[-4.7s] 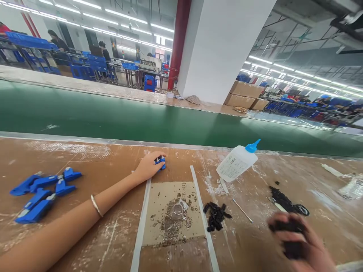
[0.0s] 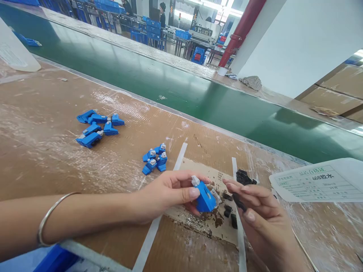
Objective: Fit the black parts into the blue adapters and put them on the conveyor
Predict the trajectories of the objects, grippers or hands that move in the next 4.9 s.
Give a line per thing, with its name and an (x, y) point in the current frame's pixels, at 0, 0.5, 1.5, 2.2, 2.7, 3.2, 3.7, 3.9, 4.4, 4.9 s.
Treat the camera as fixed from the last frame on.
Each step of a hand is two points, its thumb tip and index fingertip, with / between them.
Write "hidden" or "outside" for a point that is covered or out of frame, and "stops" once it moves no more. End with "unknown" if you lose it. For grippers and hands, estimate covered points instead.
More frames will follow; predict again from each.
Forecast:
blue adapter: (204, 196) (210, 224) (200, 221) hidden hidden (103, 142) stops
blue adapter: (162, 161) (162, 161) (162, 161) (162, 161) (162, 161) (163, 162) (183, 180) (188, 184) (188, 181) (191, 191)
small black part: (239, 201) (225, 220) (211, 215) hidden hidden hidden hidden hidden hidden hidden
small black part: hidden hidden hidden (230, 197) (227, 196) (229, 198) (231, 199) (232, 200) (219, 203) (221, 203)
left hand: (205, 191)/(211, 183) (210, 226)/(215, 185) (211, 223)/(220, 202) (127, 133)/(130, 137) (171, 148)/(163, 145) (165, 159)/(156, 156) (178, 177)/(173, 180) (181, 184)/(182, 185) (183, 181)/(187, 177) (190, 195)/(195, 184)
right hand: (244, 210)/(239, 192) (230, 232)/(226, 214) (216, 238)/(210, 213) (239, 196)/(231, 195) (231, 194)/(223, 191) (231, 199)/(225, 199) (237, 196)/(229, 192) (236, 207)/(224, 195) (225, 207)/(214, 191) (227, 209)/(218, 191)

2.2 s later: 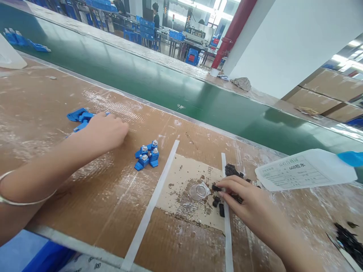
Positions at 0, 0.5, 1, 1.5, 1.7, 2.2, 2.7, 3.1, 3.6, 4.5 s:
blue adapter: (154, 159) (154, 159) (154, 158) (172, 173) (177, 177) (177, 174) (179, 182) (192, 211) (189, 210) hidden
small black part: (217, 187) (215, 188) (216, 188) (216, 188) (217, 189) (205, 192) (207, 192) (210, 210) (198, 208) hidden
left hand: (118, 131)/(122, 135) (161, 144)/(155, 142) (157, 155)/(148, 153) (168, 170)/(164, 174) (171, 177)/(172, 178) (173, 175)/(178, 172) (180, 187)/(184, 177) (194, 221)/(199, 190) (192, 217)/(190, 197) (132, 123)/(129, 126)
right hand: (225, 186)/(218, 186) (218, 185)/(211, 183) (218, 189)/(213, 191) (222, 186)/(216, 183) (220, 195)/(210, 184) (211, 195)/(201, 182) (212, 197)/(205, 181) (214, 219)/(225, 216) (206, 219)/(195, 212) (236, 180)/(231, 179)

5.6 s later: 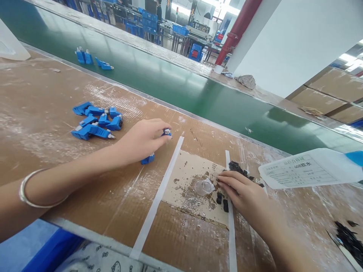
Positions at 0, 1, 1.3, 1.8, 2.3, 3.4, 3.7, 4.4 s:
blue adapter: (166, 133) (182, 172) (185, 175) (189, 192) (193, 206) (122, 119) (113, 108) (113, 108)
blue adapter: (147, 159) (147, 159) (147, 159) (147, 159) (147, 159) (147, 159) (147, 159) (159, 159)
small black part: (219, 184) (214, 187) (210, 187) (215, 191) (207, 208) hidden hidden hidden
small black part: hidden hidden hidden hidden hidden (226, 172) (225, 171) (227, 165)
left hand: (170, 135)/(172, 132) (181, 176)/(192, 167) (185, 178)/(195, 161) (195, 198)/(201, 174) (202, 215)/(207, 179) (131, 121)/(134, 116) (149, 122)/(146, 124) (162, 163)/(163, 163)
right hand: (224, 181)/(216, 181) (219, 192)/(210, 180) (216, 192)/(206, 180) (217, 198)/(211, 183) (213, 214)/(212, 205) (231, 173)/(226, 171) (228, 172)/(221, 172) (226, 168)/(226, 164)

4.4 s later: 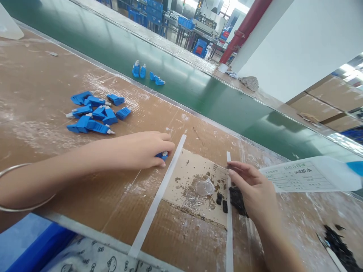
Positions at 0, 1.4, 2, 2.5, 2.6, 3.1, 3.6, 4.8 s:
blue adapter: (162, 156) (190, 188) (198, 210) (186, 198) (186, 165) hidden hidden hidden
blue adapter: hidden hidden hidden hidden hidden hidden (193, 78) (176, 76)
bunch of blue adapters: (147, 74) (147, 74) (147, 74) (147, 74) (147, 74) (147, 74) (204, 93) (168, 108)
small black part: (230, 166) (219, 194) (208, 207) hidden hidden hidden hidden hidden
small black part: hidden hidden hidden hidden hidden hidden (232, 165) (244, 167)
left hand: (164, 160)/(165, 160) (193, 195)/(198, 186) (207, 218)/(209, 193) (199, 203)/(197, 191) (182, 164)/(182, 160) (107, 100)/(109, 99) (202, 101)/(202, 93) (168, 113)/(163, 113)
right hand: (229, 170)/(227, 165) (222, 198)/(218, 182) (213, 213)/(210, 212) (189, 237)/(196, 199) (207, 212)/(213, 183) (233, 165)/(228, 159) (234, 166)/(229, 160) (252, 167)/(241, 160)

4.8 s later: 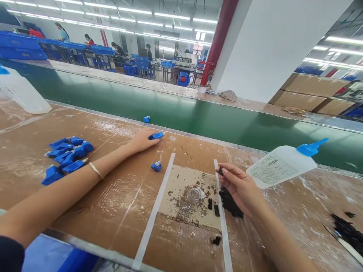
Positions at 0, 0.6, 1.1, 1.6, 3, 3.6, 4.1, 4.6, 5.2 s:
blue adapter: (146, 119) (146, 119) (160, 116) (163, 174) (176, 194) (177, 199) (167, 159) (105, 145) (105, 145)
bunch of blue adapters: (157, 136) (157, 151) stops
small black part: (220, 171) (222, 168) (225, 166) (205, 191) (204, 196) (194, 201) hidden hidden hidden
small black part: (217, 240) (217, 240) (217, 240) (217, 240) (217, 240) (217, 240) (217, 240) (228, 253) (225, 240)
left hand: (158, 139)/(155, 140) (150, 124)/(149, 120) (158, 116)/(159, 113) (178, 166)/(176, 163) (186, 199)/(190, 181) (186, 203)/(188, 189) (168, 162)/(175, 157) (147, 145)/(149, 144) (155, 170)/(157, 172)
right hand: (223, 169)/(219, 165) (225, 167)/(222, 163) (229, 166)/(225, 162) (212, 194)/(200, 181) (207, 201)/(206, 192) (201, 209)/(188, 199) (230, 213)/(220, 189) outside/(228, 259) (229, 243)/(218, 241)

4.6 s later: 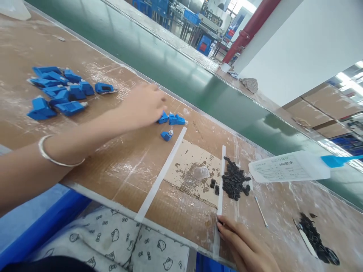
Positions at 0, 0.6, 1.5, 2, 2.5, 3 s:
blue adapter: (167, 135) (169, 136) (191, 161) (186, 170) (183, 170) (201, 183)
small black part: (220, 223) (228, 215) (214, 173) (210, 173) (211, 173) (211, 183)
left hand: (162, 106)/(162, 107) (164, 138)/(165, 140) (188, 164)/(196, 161) (178, 167)/(186, 168) (171, 160)/(180, 168) (193, 175)/(195, 182)
right hand: (226, 240)/(216, 226) (226, 217)/(217, 214) (216, 180)/(216, 162) (213, 178)/(211, 162) (213, 179)/(213, 162) (216, 192)/(224, 184)

